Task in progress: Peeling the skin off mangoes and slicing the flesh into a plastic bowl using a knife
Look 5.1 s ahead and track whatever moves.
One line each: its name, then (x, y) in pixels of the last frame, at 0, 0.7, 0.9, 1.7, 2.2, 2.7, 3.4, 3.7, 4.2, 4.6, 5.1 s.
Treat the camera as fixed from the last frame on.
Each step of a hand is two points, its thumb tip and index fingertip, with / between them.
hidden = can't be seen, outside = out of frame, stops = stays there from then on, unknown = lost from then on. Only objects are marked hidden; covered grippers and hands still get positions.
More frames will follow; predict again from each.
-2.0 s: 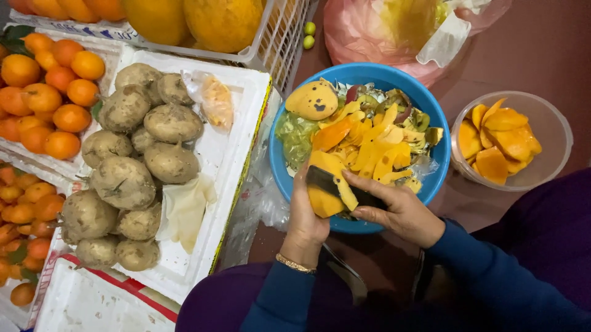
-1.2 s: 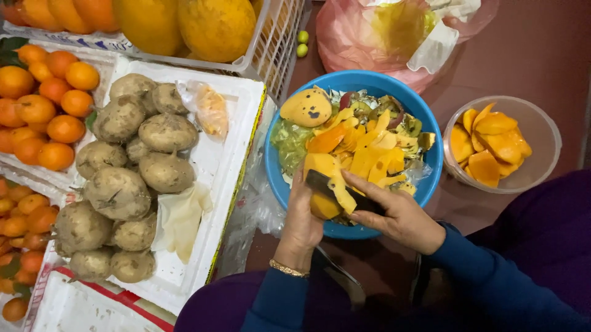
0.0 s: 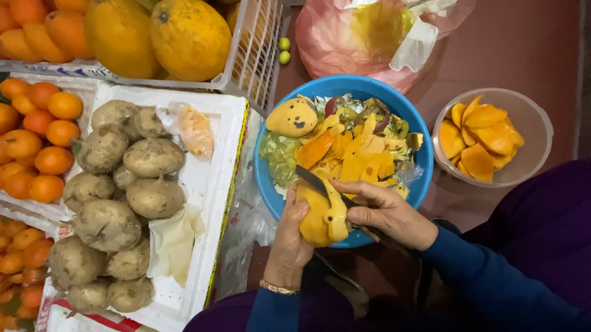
peeled yellow mango: (319, 212) (322, 213) (312, 207) (302, 196) (300, 202) (306, 195) (305, 201) (309, 204) (304, 199) (301, 189) (302, 194)
knife with dark blade and wooden handle: (353, 207) (360, 206) (369, 206) (338, 226) (337, 213) (343, 209) (339, 205) (343, 208) (366, 215) (341, 231) (337, 217)
left hand: (305, 203)/(307, 182) (307, 204)/(310, 184) (290, 193)/(309, 185) (275, 179)/(300, 176) (281, 185)/(283, 167) (302, 202)/(289, 165) (299, 203)/(285, 167) (300, 208)/(291, 167) (280, 195)/(304, 178) (275, 187)/(301, 175) (275, 191)/(302, 178)
right hand: (350, 212)/(335, 182) (359, 193)/(343, 180) (367, 178)/(362, 207) (330, 245)/(314, 194) (332, 234)/(318, 183) (336, 226)/(325, 189) (332, 224)/(320, 184) (339, 215)/(326, 176) (364, 177)/(370, 215) (330, 254)/(316, 190) (324, 235)/(313, 184)

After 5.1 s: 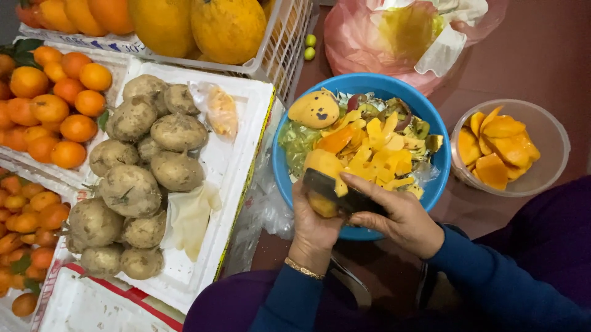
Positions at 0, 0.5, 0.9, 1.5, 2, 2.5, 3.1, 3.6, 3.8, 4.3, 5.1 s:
peeled yellow mango: (324, 183) (328, 185) (327, 179) (342, 173) (361, 167) (375, 159) (369, 146) (393, 142) (391, 143) (400, 144) (447, 142)
knife with dark blade and wooden handle: (364, 204) (392, 186) (392, 180) (416, 179) (405, 192) (423, 197) (462, 181) (430, 195) (427, 195) (441, 191) (501, 166)
left hand: (298, 177)/(325, 168) (303, 172)/(337, 171) (296, 158)/(322, 157) (318, 147)/(346, 143) (318, 141)/(349, 135) (339, 135)/(346, 116) (348, 129)/(367, 124) (379, 119)/(367, 107) (379, 118)/(367, 109) (391, 126)/(378, 119) (439, 117)/(443, 128)
right hand: (349, 220)/(342, 170) (383, 170)/(374, 151) (391, 166)/(374, 157) (413, 172)/(398, 151) (395, 184)/(383, 169) (392, 195)/(404, 144) (467, 161)/(462, 134) (412, 206)/(425, 144) (409, 211)/(422, 146) (420, 201)/(436, 145) (479, 182)/(500, 131)

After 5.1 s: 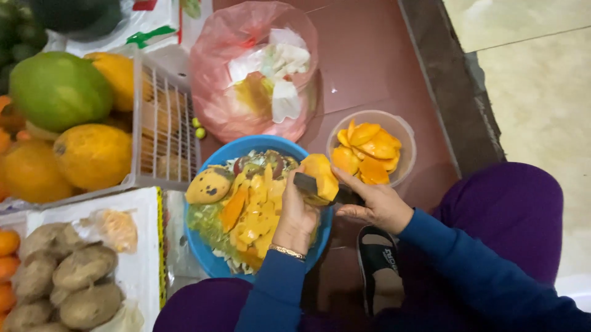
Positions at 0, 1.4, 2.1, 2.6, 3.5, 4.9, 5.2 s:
peeled yellow mango: (318, 179) (357, 183) (351, 174) (355, 181) (358, 184) (357, 186) (351, 180)
knife with dark blade and wooden handle: (345, 195) (386, 186) (393, 197) (381, 191) (383, 185) (394, 176) (382, 203)
left hand: (298, 164)/(312, 168) (349, 170)/(350, 165) (330, 161)/(341, 149) (331, 168)/(340, 158) (347, 173)/(357, 172) (351, 173)/(350, 166) (343, 164)/(340, 158)
right hand: (336, 214)/(332, 166) (374, 163)/(374, 176) (391, 210)/(382, 172) (375, 199)/(371, 164) (370, 198)/(369, 161) (386, 157)/(389, 159) (375, 211)/(378, 178)

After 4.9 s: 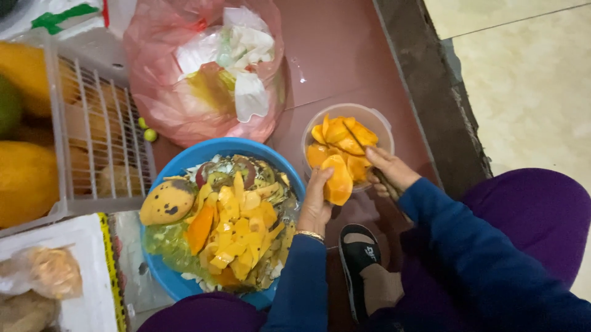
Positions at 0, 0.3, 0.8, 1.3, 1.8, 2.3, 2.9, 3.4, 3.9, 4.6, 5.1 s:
peeled yellow mango: (337, 180) (330, 175) (330, 174) (339, 178) (338, 178) (342, 183) (341, 181) (335, 175) (336, 176) (343, 185) (344, 191)
knife with dark blade and wooden handle: (375, 166) (368, 201) (369, 212) (363, 199) (367, 193) (360, 183) (381, 186) (359, 213) (361, 212) (365, 206) (366, 196)
left hand: (330, 167)/(328, 158) (321, 159)/(316, 150) (317, 156)/(325, 157) (328, 156)/(328, 150) (320, 159)/(334, 156) (334, 164)/(339, 154) (331, 172)/(333, 164) (321, 154)/(332, 150) (328, 153)/(342, 146) (318, 168)/(336, 164) (326, 162)/(344, 154)
right hand: (367, 147)/(368, 146) (362, 211)/(361, 172) (363, 227)/(360, 180) (353, 212)/(354, 163) (356, 213)/(355, 157) (359, 198)/(349, 156) (378, 160)/(371, 176) (346, 232)/(344, 175) (349, 228)/(349, 170) (354, 228)/(349, 167) (348, 215)/(344, 162)

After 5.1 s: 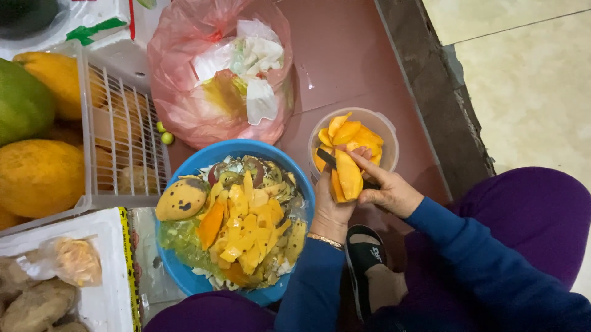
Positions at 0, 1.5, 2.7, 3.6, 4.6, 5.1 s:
peeled yellow mango: (344, 178) (355, 181) (316, 170) (318, 176) (337, 177) (339, 178)
knife with dark blade and wooden handle: (366, 183) (368, 172) (361, 207) (355, 201) (355, 181) (357, 176)
left hand: (328, 150)/(345, 143) (346, 175)/(355, 170) (300, 150)/(315, 143) (300, 156)/(317, 152) (325, 172)/(332, 165) (326, 172)/(332, 167)
right hand: (348, 200)/(346, 151) (367, 191)/(355, 157) (358, 227)/(342, 173) (354, 221)/(337, 166) (343, 206)/(338, 142) (341, 204)/(332, 140)

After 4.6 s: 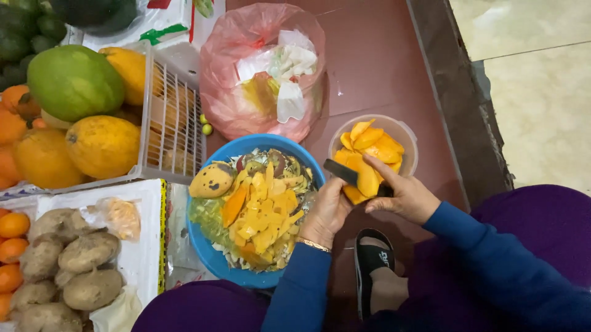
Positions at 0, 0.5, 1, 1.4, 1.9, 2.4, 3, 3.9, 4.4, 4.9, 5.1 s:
peeled yellow mango: (358, 183) (360, 183) (360, 183) (361, 184) (363, 181) (344, 169) (332, 170) (343, 183) (339, 194) (295, 227) (283, 232)
knife with dark blade and wooden handle: (375, 188) (377, 184) (379, 180) (379, 179) (392, 186) (393, 178) (372, 213) (367, 199) (361, 192) (306, 194) (297, 194)
left hand: (348, 176)/(355, 171) (348, 177)/(355, 173) (348, 175)/(354, 176) (353, 179)/(358, 176) (355, 177)/(361, 176) (336, 163)/(342, 164) (323, 163)/(332, 169) (327, 166)/(338, 178) (329, 177)/(336, 189) (282, 215)/(296, 221) (268, 226)/(284, 230)
right hand: (360, 209)/(363, 151) (359, 207)/(358, 149) (366, 201)/(363, 150) (363, 197)/(363, 156) (378, 181)/(383, 169) (388, 171)/(387, 152) (364, 227)/(369, 185) (355, 209)/(362, 171) (346, 203)/(350, 161) (303, 213)/(291, 182) (294, 212)/(279, 183)

